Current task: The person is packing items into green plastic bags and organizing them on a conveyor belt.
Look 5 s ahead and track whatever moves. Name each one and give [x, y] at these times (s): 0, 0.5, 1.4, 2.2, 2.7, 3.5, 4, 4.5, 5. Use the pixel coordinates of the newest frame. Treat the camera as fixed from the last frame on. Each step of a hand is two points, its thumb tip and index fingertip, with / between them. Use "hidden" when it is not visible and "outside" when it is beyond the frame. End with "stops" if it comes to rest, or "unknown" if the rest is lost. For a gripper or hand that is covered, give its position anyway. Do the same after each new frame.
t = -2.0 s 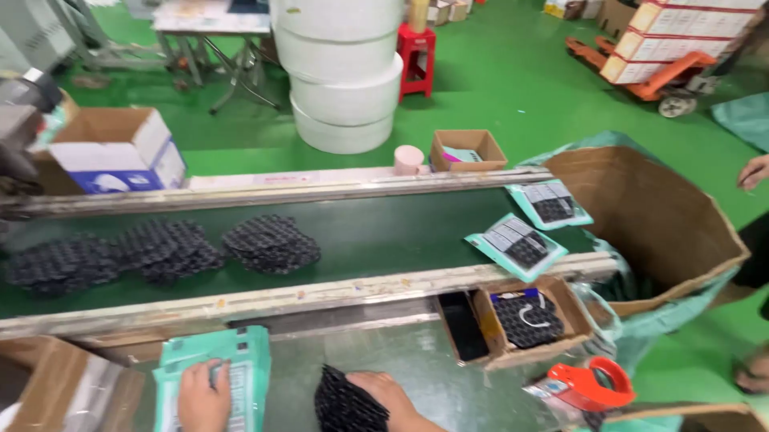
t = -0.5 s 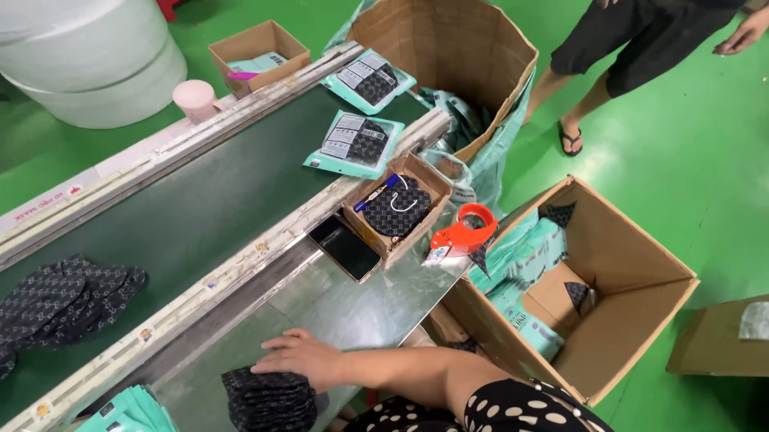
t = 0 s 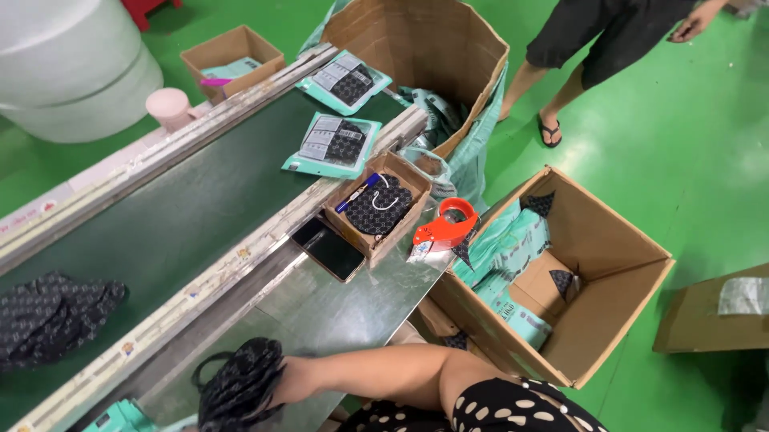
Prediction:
stack of black patterned masks: [240, 384] [238, 381] outside outside [294, 295] [344, 139] stops
green plastic bag: hidden outside [255, 428] [268, 429] [297, 288] [338, 137] stops
stack of black patterned masks: [58, 318] [58, 318] [58, 318] [58, 318] [58, 318] [177, 236] [287, 366] [275, 367] [274, 363]
right hand: [252, 417]/[232, 410] [249, 418]/[228, 404] [272, 429]/[251, 425] [268, 408]/[264, 403] [329, 275]/[320, 277] [297, 354]/[286, 337] [305, 364]/[290, 344] [292, 380]/[267, 333] [310, 404]/[294, 382]

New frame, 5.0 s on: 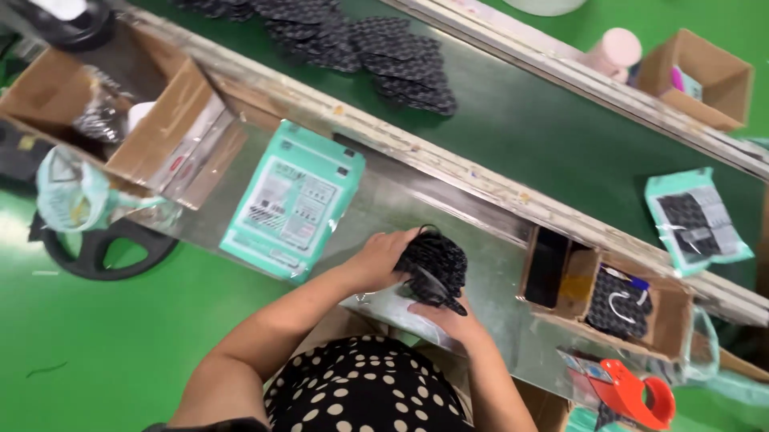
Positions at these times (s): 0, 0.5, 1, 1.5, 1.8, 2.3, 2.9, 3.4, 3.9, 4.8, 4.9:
stack of black patterned masks: [433, 266] [444, 258] [424, 287] [458, 265] [451, 272] [465, 266] [451, 262] [410, 304] [379, 305] [401, 290] [395, 280]
green plastic bag: [292, 202] [292, 202] [292, 202] [301, 206] [305, 208] [389, 227] [394, 253] [392, 290] [390, 296] [400, 284] [398, 275]
left hand: [407, 282]/[418, 229] [403, 277]/[407, 240] [399, 266]/[415, 243] [317, 182]/[309, 169] [318, 180]/[307, 171] [404, 269]/[414, 263] [432, 231]/[431, 222] [440, 275]/[441, 275] [422, 279]/[419, 268] [432, 270]/[427, 265] [431, 263]/[427, 258]
right hand: [412, 312]/[419, 287] [431, 283]/[454, 250] [424, 280]/[436, 260] [440, 268]/[436, 247] [443, 281]/[451, 263] [451, 271]/[454, 264] [428, 291]/[430, 276] [408, 306]/[404, 289] [427, 296]/[443, 266] [432, 288]/[443, 285] [439, 288]/[450, 287]

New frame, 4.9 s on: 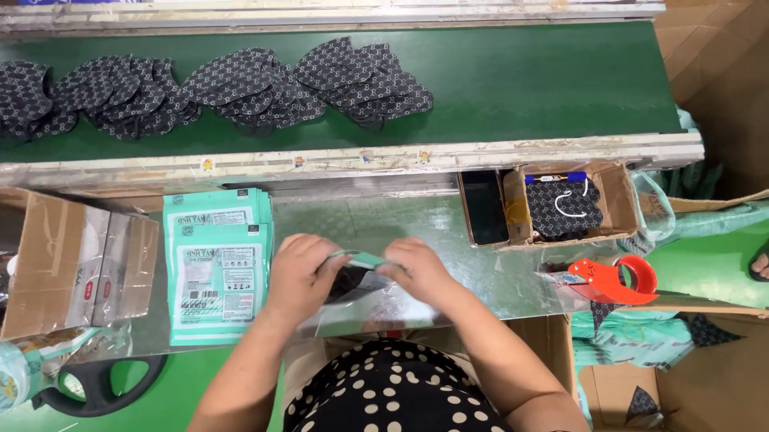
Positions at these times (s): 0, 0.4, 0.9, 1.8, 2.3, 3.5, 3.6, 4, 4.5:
stack of black patterned masks: [348, 280] [582, 70] [582, 70] [582, 70] [582, 70] hidden hidden hidden hidden
green plastic bag: [353, 272] [578, 65] [578, 65] [578, 65] [578, 65] [578, 65] [578, 65] hidden hidden
stack of black patterned masks: [363, 82] [363, 82] [376, 73] [374, 267] [391, 259] [391, 253] [376, 265] [371, 272] [330, 315]
green plastic bag: [219, 283] [219, 283] [219, 283] [219, 283] [219, 283] [279, 288] [273, 295] [277, 324] [307, 310]
left hand: [349, 260]/[343, 257] [360, 125]/[337, 86] [377, 111]/[391, 85] [370, 293]/[355, 238] [272, 253]/[274, 239] [328, 257]/[317, 241] [331, 259]/[327, 256] [326, 262]/[326, 258] [335, 276]/[336, 272]
right hand: [379, 273]/[389, 267] [414, 247]/[417, 232] [403, 266]/[405, 250] [381, 297]/[424, 227] [399, 281]/[391, 259] [372, 286]/[372, 272] [370, 296]/[367, 277] [379, 295]/[373, 277] [344, 309]/[339, 300]

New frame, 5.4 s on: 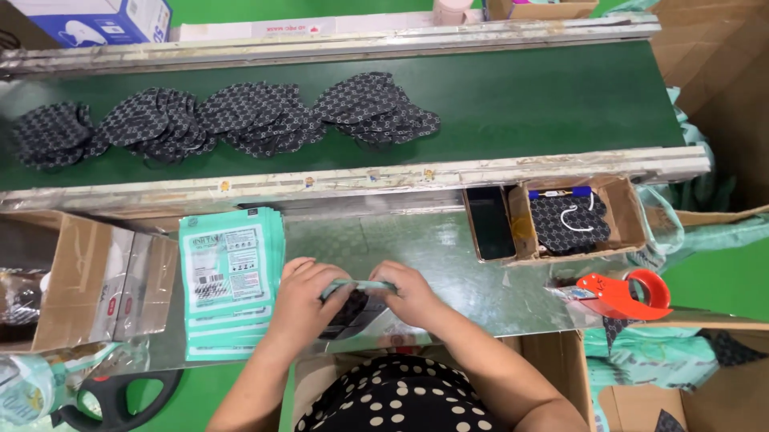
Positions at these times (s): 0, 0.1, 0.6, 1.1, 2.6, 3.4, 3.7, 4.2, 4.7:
stack of black patterned masks: [350, 312] [354, 313] [360, 312] [601, 96] [601, 96] [601, 96] [601, 96] hidden hidden
green plastic bag: [354, 302] [358, 304] [364, 303] [600, 95] [600, 95] [600, 95] [600, 95] hidden hidden
stack of black patterned masks: [376, 109] [376, 109] [376, 109] [371, 107] [420, 276] [379, 275] [383, 268] [406, 229] [376, 266]
green plastic bag: [228, 271] [228, 271] [228, 271] [228, 271] [232, 256] [241, 247] [225, 272] [310, 245] [323, 288]
left hand: [347, 291]/[344, 281] [352, 293]/[348, 283] [349, 286]/[348, 284] [385, 139]/[360, 102] [297, 254]/[287, 228] [245, 225]/[242, 219] [235, 231]/[220, 228] [329, 280]/[340, 269] [332, 250]/[330, 249]
right hand: [374, 295]/[373, 287] [371, 298]/[369, 287] [377, 296]/[382, 287] [417, 267]/[420, 254] [412, 273]/[407, 259] [377, 281]/[376, 250] [392, 262]/[388, 261] [384, 252]/[380, 247] [359, 289]/[352, 272]

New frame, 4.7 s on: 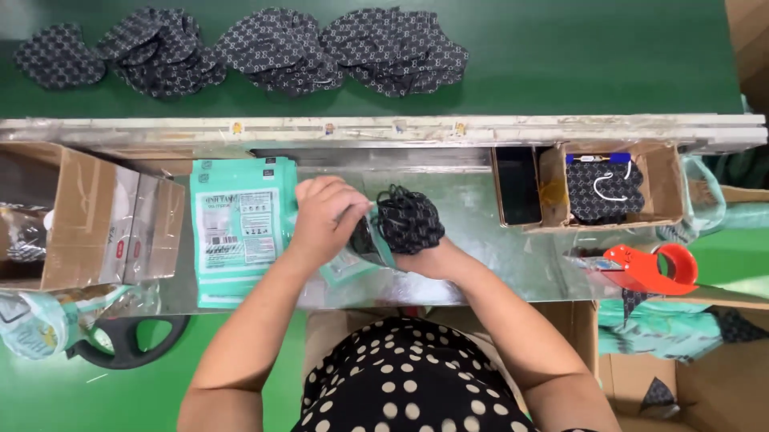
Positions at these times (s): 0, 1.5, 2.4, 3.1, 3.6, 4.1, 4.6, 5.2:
stack of black patterned masks: [402, 223] [377, 259] [627, 37] stops
green plastic bag: [354, 242] [386, 249] [626, 32] stops
stack of black patterned masks: [394, 50] [394, 50] [396, 34] [415, 213] [415, 239] [408, 232] [428, 192] [396, 232]
green plastic bag: [238, 224] [238, 224] [238, 224] [238, 224] [238, 224] [248, 213] [336, 190] [364, 259]
left hand: [363, 203]/[361, 202] [386, 233]/[380, 230] [409, 73]/[405, 37] [397, 246]/[392, 186] [314, 211]/[319, 196] [251, 182]/[234, 175] [361, 231]/[363, 225] [369, 207]/[367, 204]
right hand: [384, 246]/[378, 228] [398, 243]/[403, 236] [427, 239]/[428, 223] [408, 251]/[410, 208] [419, 243]/[423, 211] [422, 240]/[419, 224] [413, 220]/[414, 209] [395, 253]/[394, 232]

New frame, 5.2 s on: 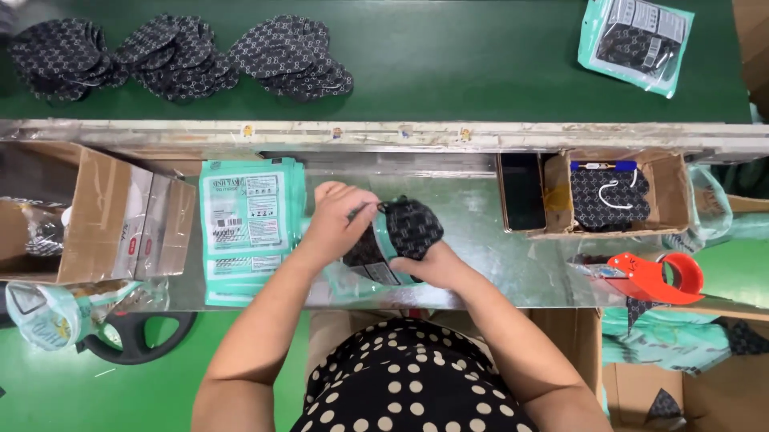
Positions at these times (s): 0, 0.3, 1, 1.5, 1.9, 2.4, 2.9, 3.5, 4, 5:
stack of black patterned masks: [399, 233] [382, 265] [389, 250] [399, 223] [559, 79] stops
green plastic bag: [365, 258] [360, 255] [395, 243] [410, 223] [546, 70] stops
stack of black patterned masks: [291, 56] [291, 56] [291, 56] [291, 56] [405, 29] [421, 71] [385, 209] [405, 225] [409, 225] [386, 247]
green plastic bag: [250, 223] [250, 223] [250, 223] [250, 223] [250, 223] [250, 223] [250, 223] [250, 223] [251, 221] [349, 241]
left hand: [373, 207]/[371, 204] [395, 221]/[395, 217] [398, 230]/[390, 226] [388, 200]/[384, 184] [430, 78]/[406, 28] [400, 103]/[415, 79] [381, 259]/[357, 195] [338, 223]/[335, 193] [259, 172]/[250, 170] [369, 212]/[365, 211]
right hand: [397, 254]/[397, 233] [383, 268]/[382, 260] [408, 233]/[408, 229] [447, 217]/[451, 220] [425, 228]/[431, 204] [483, 169]/[522, 132] [391, 257]/[434, 193] [409, 249]/[400, 233] [422, 245]/[416, 224] [386, 264]/[377, 248]

